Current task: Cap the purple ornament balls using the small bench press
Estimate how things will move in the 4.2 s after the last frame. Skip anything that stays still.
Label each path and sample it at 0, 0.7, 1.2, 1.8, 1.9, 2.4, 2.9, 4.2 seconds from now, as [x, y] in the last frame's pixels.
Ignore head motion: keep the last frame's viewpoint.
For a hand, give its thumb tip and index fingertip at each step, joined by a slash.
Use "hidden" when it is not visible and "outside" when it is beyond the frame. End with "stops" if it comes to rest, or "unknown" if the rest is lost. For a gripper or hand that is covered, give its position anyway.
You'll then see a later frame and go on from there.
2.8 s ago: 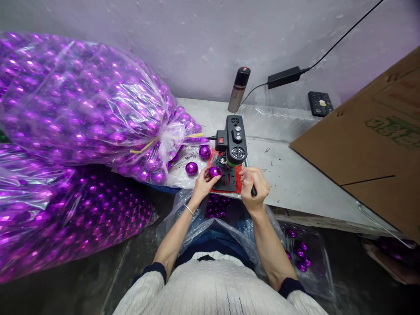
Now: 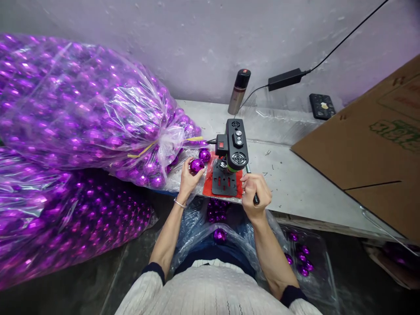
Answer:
shiny purple ornament ball: [196, 166] [223, 179] [215, 172] [225, 179] [225, 178] [226, 180] [226, 180] hidden
left hand: [205, 170]/[194, 159] [226, 186]/[223, 171] [221, 176]/[216, 165] [230, 184]/[224, 170] [231, 185]/[225, 170] [231, 186]/[224, 171] [230, 186]/[225, 172] [211, 159]/[204, 149]
right hand: [250, 182]/[242, 190] [249, 182]/[241, 190] [249, 182]/[242, 190] [249, 182]/[241, 190] [248, 183]/[241, 190] [245, 189]/[238, 192] [244, 192]/[237, 194] [248, 184]/[241, 193]

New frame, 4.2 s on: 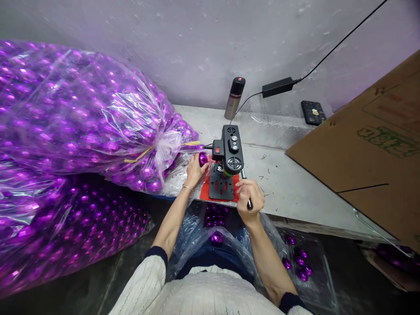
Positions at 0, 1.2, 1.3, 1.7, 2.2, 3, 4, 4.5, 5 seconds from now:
shiny purple ornament ball: [203, 159] [220, 177] [220, 179] [221, 178] [216, 176] [223, 181] [223, 181] [223, 183] [218, 233]
left hand: [208, 163]/[201, 153] [224, 184]/[217, 174] [224, 186]/[217, 175] [225, 185]/[218, 173] [218, 178]/[213, 171] [228, 188]/[221, 174] [228, 189]/[221, 174] [227, 191]/[220, 176] [204, 166]/[198, 156]
right hand: [244, 187]/[237, 196] [247, 181]/[240, 189] [247, 182]/[239, 188] [247, 183]/[238, 190] [246, 184]/[238, 191] [245, 185]/[237, 191] [240, 195]/[234, 197] [246, 184]/[240, 193] [245, 186]/[238, 195]

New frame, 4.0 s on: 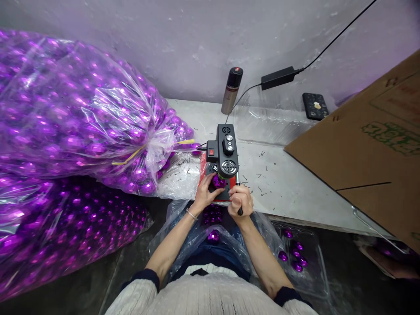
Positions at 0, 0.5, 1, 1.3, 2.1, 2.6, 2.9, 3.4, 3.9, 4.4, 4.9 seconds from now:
shiny purple ornament ball: [219, 181] [219, 183] [214, 235] stops
shiny purple ornament ball: hidden hidden hidden hidden [208, 177] [218, 182] [217, 179] [219, 180] [218, 181] [218, 181] [218, 187]
black-handled press lever: [240, 209] [250, 205] [245, 206] [245, 207] [250, 203] [250, 205] [249, 205] [248, 207] [241, 209] [239, 209] [253, 200]
left hand: [224, 188]/[217, 174] [224, 190]/[216, 175] [200, 165]/[193, 155] [204, 154]/[202, 149] [208, 175]/[209, 172] [223, 192]/[217, 175] [221, 187]/[216, 173] [222, 185]/[218, 173] [222, 186]/[218, 173] [222, 187]/[218, 173] [222, 196]/[217, 182]
right hand: [235, 198]/[229, 200] [241, 188]/[235, 196] [240, 189]/[233, 200] [239, 191]/[232, 199] [241, 186]/[234, 194] [241, 187]/[234, 195] [241, 188]/[234, 196] [240, 189]/[232, 196] [236, 196]/[229, 199] [236, 198]/[229, 200] [244, 182]/[236, 194]

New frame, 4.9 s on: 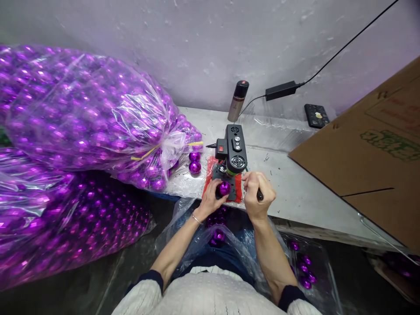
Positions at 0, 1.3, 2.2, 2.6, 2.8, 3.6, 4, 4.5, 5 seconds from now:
shiny purple ornament ball: [195, 167] [222, 179] [226, 179] [226, 179] [226, 180] [225, 218] hidden hidden hidden
shiny purple ornament ball: [194, 157] [194, 157] [194, 157] [194, 157] [194, 157] [194, 157] [197, 154] [219, 177] [223, 182]
black-handled press lever: [259, 194] [256, 199] [247, 205] [247, 206] [246, 207] [253, 201] stops
left hand: [228, 196]/[223, 183] [226, 185]/[219, 174] [230, 189]/[223, 175] [230, 189]/[223, 175] [229, 189]/[224, 175] [218, 193]/[204, 171] [201, 154]/[195, 150] [223, 181]/[218, 171] [227, 189]/[222, 175]
right hand: [251, 178]/[243, 189] [250, 183]/[241, 190] [243, 192]/[236, 195] [242, 195]/[236, 196] [243, 196]/[235, 197] [248, 185]/[241, 193] stops

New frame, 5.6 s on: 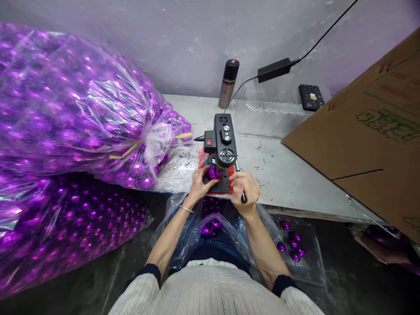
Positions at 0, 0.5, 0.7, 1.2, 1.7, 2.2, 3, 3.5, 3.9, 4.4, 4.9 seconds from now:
shiny purple ornament ball: hidden hidden hidden hidden hidden hidden hidden [191, 167] [211, 173] stops

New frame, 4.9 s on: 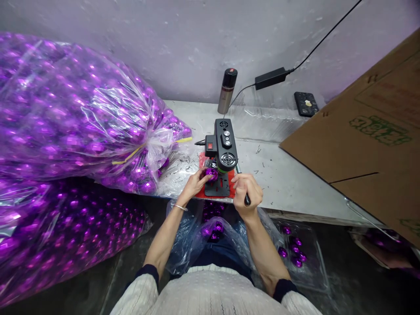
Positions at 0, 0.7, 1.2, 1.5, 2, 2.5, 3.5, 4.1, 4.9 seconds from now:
shiny purple ornament ball: [211, 174] [218, 178] [217, 178] [218, 177] [217, 177] [223, 202] [228, 228] stops
shiny purple ornament ball: hidden hidden hidden hidden hidden hidden [184, 163] [213, 177] [218, 178]
black-handled press lever: [247, 199] [247, 198] [241, 202] [240, 202] [237, 202] [246, 199] stops
left hand: [211, 175]/[210, 169] [221, 184]/[218, 171] [221, 184]/[216, 171] [221, 185]/[216, 171] [222, 185]/[216, 172] [226, 212]/[224, 193] [185, 162]/[184, 159] [218, 183]/[213, 170] [223, 186]/[216, 171]
right hand: [239, 182]/[231, 190] [239, 182]/[232, 190] [236, 188]/[230, 193] [235, 191]/[229, 193] [234, 192]/[227, 195] [240, 182]/[232, 191] [237, 185]/[232, 193] stops

